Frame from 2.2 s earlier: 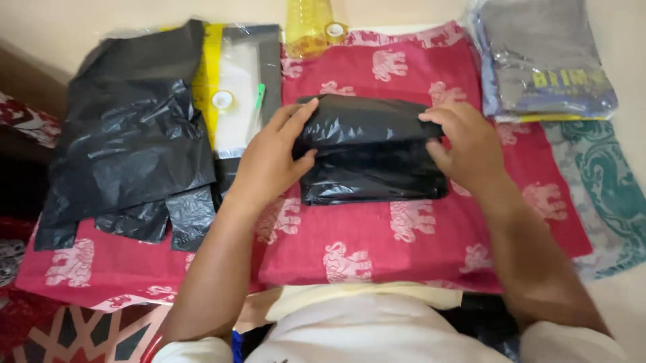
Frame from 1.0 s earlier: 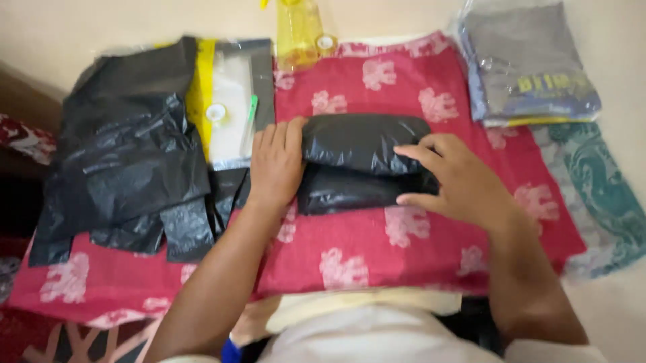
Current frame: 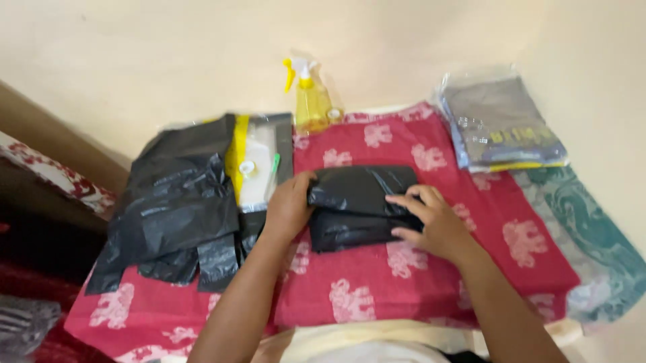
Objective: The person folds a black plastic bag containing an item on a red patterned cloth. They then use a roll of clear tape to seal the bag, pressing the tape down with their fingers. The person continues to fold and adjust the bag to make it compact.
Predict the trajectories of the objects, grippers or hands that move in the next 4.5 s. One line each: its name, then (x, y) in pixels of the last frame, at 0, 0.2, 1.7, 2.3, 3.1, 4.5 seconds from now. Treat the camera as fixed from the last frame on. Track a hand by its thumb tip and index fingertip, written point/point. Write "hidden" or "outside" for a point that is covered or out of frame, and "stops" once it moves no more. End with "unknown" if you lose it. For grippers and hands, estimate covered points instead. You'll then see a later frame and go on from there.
left hand: (312, 203)/(313, 179) (314, 222)/(314, 178) (327, 245)/(325, 192) (339, 230)/(336, 220) (359, 217)/(346, 168) (359, 240)/(351, 185)
right hand: (396, 235)/(391, 201) (395, 235)/(390, 202) (370, 229)/(370, 201) (374, 214)/(375, 211) (376, 239)/(357, 220) (358, 239)/(357, 188)

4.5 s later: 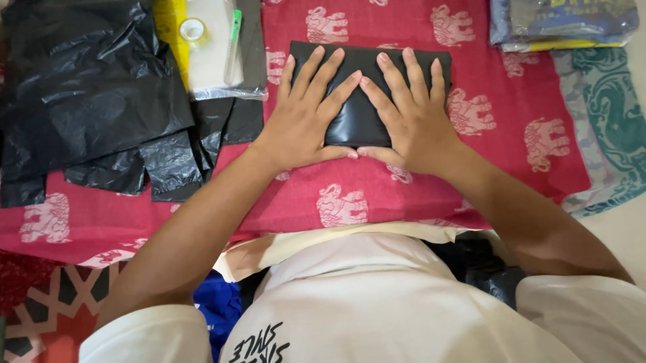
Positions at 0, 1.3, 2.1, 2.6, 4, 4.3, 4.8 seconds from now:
left hand: (361, 153)/(357, 75) (361, 154)/(356, 79) (356, 158)/(357, 82) (357, 158)/(356, 83) (344, 150)/(350, 128) (344, 156)/(337, 143) (346, 122)/(342, 119)
right hand: (359, 150)/(365, 80) (357, 152)/(366, 85) (363, 151)/(361, 87) (364, 152)/(363, 90) (372, 148)/(381, 136) (373, 153)/(377, 136) (387, 124)/(388, 112)

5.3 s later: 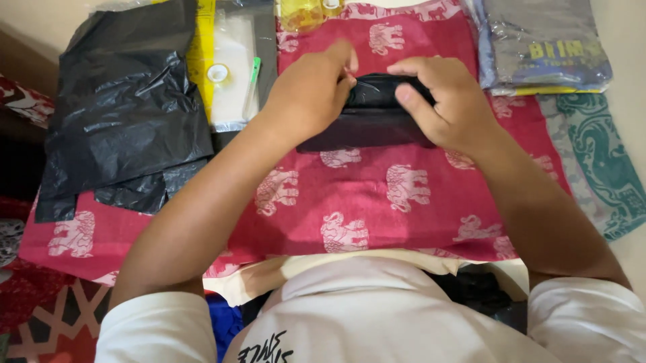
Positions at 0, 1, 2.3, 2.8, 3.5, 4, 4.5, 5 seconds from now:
black plastic-wrapped parcel: (371, 113) (388, 114) (373, 118) (372, 117) (383, 122) (377, 130) stops
left hand: (347, 81)/(346, 70) (347, 112)/(355, 100) (316, 109)/(315, 94) (316, 104)/(317, 89) (313, 81)/(312, 79) (314, 92)/(312, 99) (314, 92)/(312, 101) (310, 94)/(305, 97)
right hand: (402, 92)/(394, 71) (424, 112)/(425, 67) (417, 108)/(429, 85) (421, 101)/(432, 91) (433, 73)/(438, 69) (400, 88)/(402, 93) (399, 86)/(405, 98) (417, 87)/(408, 85)

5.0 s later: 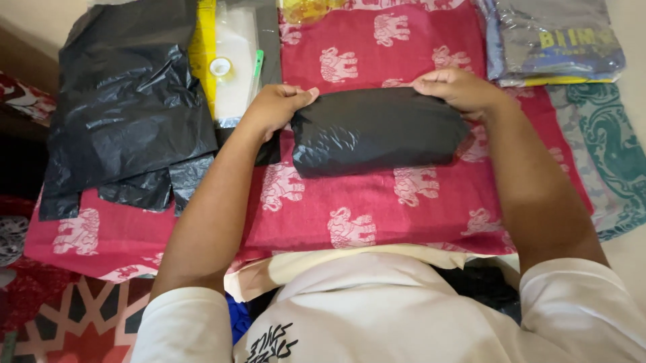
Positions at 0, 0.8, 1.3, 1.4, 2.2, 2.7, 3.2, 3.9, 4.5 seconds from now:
black plastic-wrapped parcel: (380, 131) (383, 115) (386, 135) (384, 138) (387, 139) (374, 80) (376, 38) (374, 112) (366, 123)
left hand: (313, 96)/(308, 99) (314, 83)/(313, 77) (309, 96)/(306, 86) (305, 95)/(302, 86) (321, 141)/(325, 121) (323, 128)/(338, 112) (351, 107)/(355, 77) (351, 115)/(351, 118) (340, 116)/(338, 115)
right hand: (420, 87)/(411, 86) (450, 74)/(445, 60) (452, 87)/(453, 69) (450, 85)/(450, 68) (445, 138)/(446, 127) (376, 123)/(376, 89) (375, 107)/(373, 95) (366, 118)/(363, 116) (364, 149)/(364, 119)

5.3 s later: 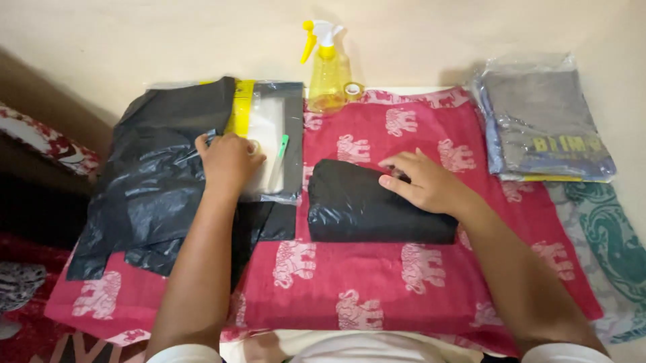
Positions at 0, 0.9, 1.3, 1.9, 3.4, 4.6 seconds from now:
small roll of clear tape: (252, 148) (355, 184) (348, 189) (350, 180) (350, 175) (354, 196)
left hand: (261, 157)/(248, 153) (340, 198)/(350, 191) (337, 195)/(345, 192) (347, 195)/(346, 185) (359, 197)/(348, 185) (362, 213)/(349, 204)
right hand: (384, 184)/(384, 166) (362, 198)/(358, 171) (359, 192)/(359, 178) (353, 206)/(360, 169) (358, 181)/(361, 177) (368, 193)/(370, 192)

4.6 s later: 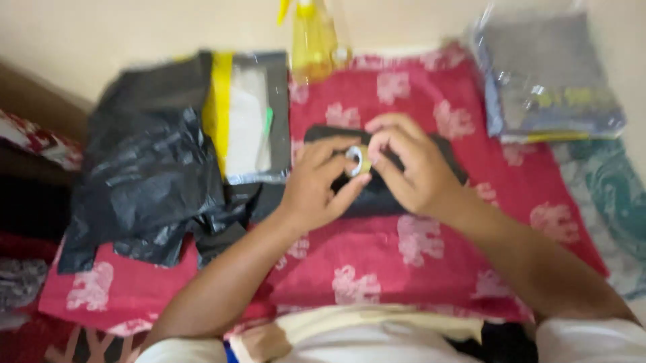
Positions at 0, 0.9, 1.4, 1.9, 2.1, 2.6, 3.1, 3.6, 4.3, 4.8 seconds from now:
small roll of clear tape: (357, 161) (356, 168) (358, 181) (362, 196) (362, 198) (355, 207) (281, 182) (277, 151) (308, 156) (317, 162)
green utility knife: (265, 131) (265, 131) (265, 131) (265, 131) (265, 131) (265, 131) (265, 131) (310, 133) (383, 135) (347, 154)
left hand: (367, 180)/(352, 171) (375, 180)/(365, 151) (377, 196)/(368, 169) (386, 212)/(375, 167) (383, 215)/(379, 168) (379, 223)/(378, 178) (313, 190)/(276, 127) (302, 153)/(267, 98) (331, 159)/(316, 114) (340, 166)/(326, 124)
right hand: (373, 156)/(375, 155) (387, 145)/(391, 147) (381, 148)/(386, 147) (378, 157)/(380, 159) (382, 155)/(382, 155) (380, 163)/(371, 137) (310, 125)/(304, 120) (269, 132)/(256, 122) (382, 141)/(388, 131) (365, 158)/(354, 152)

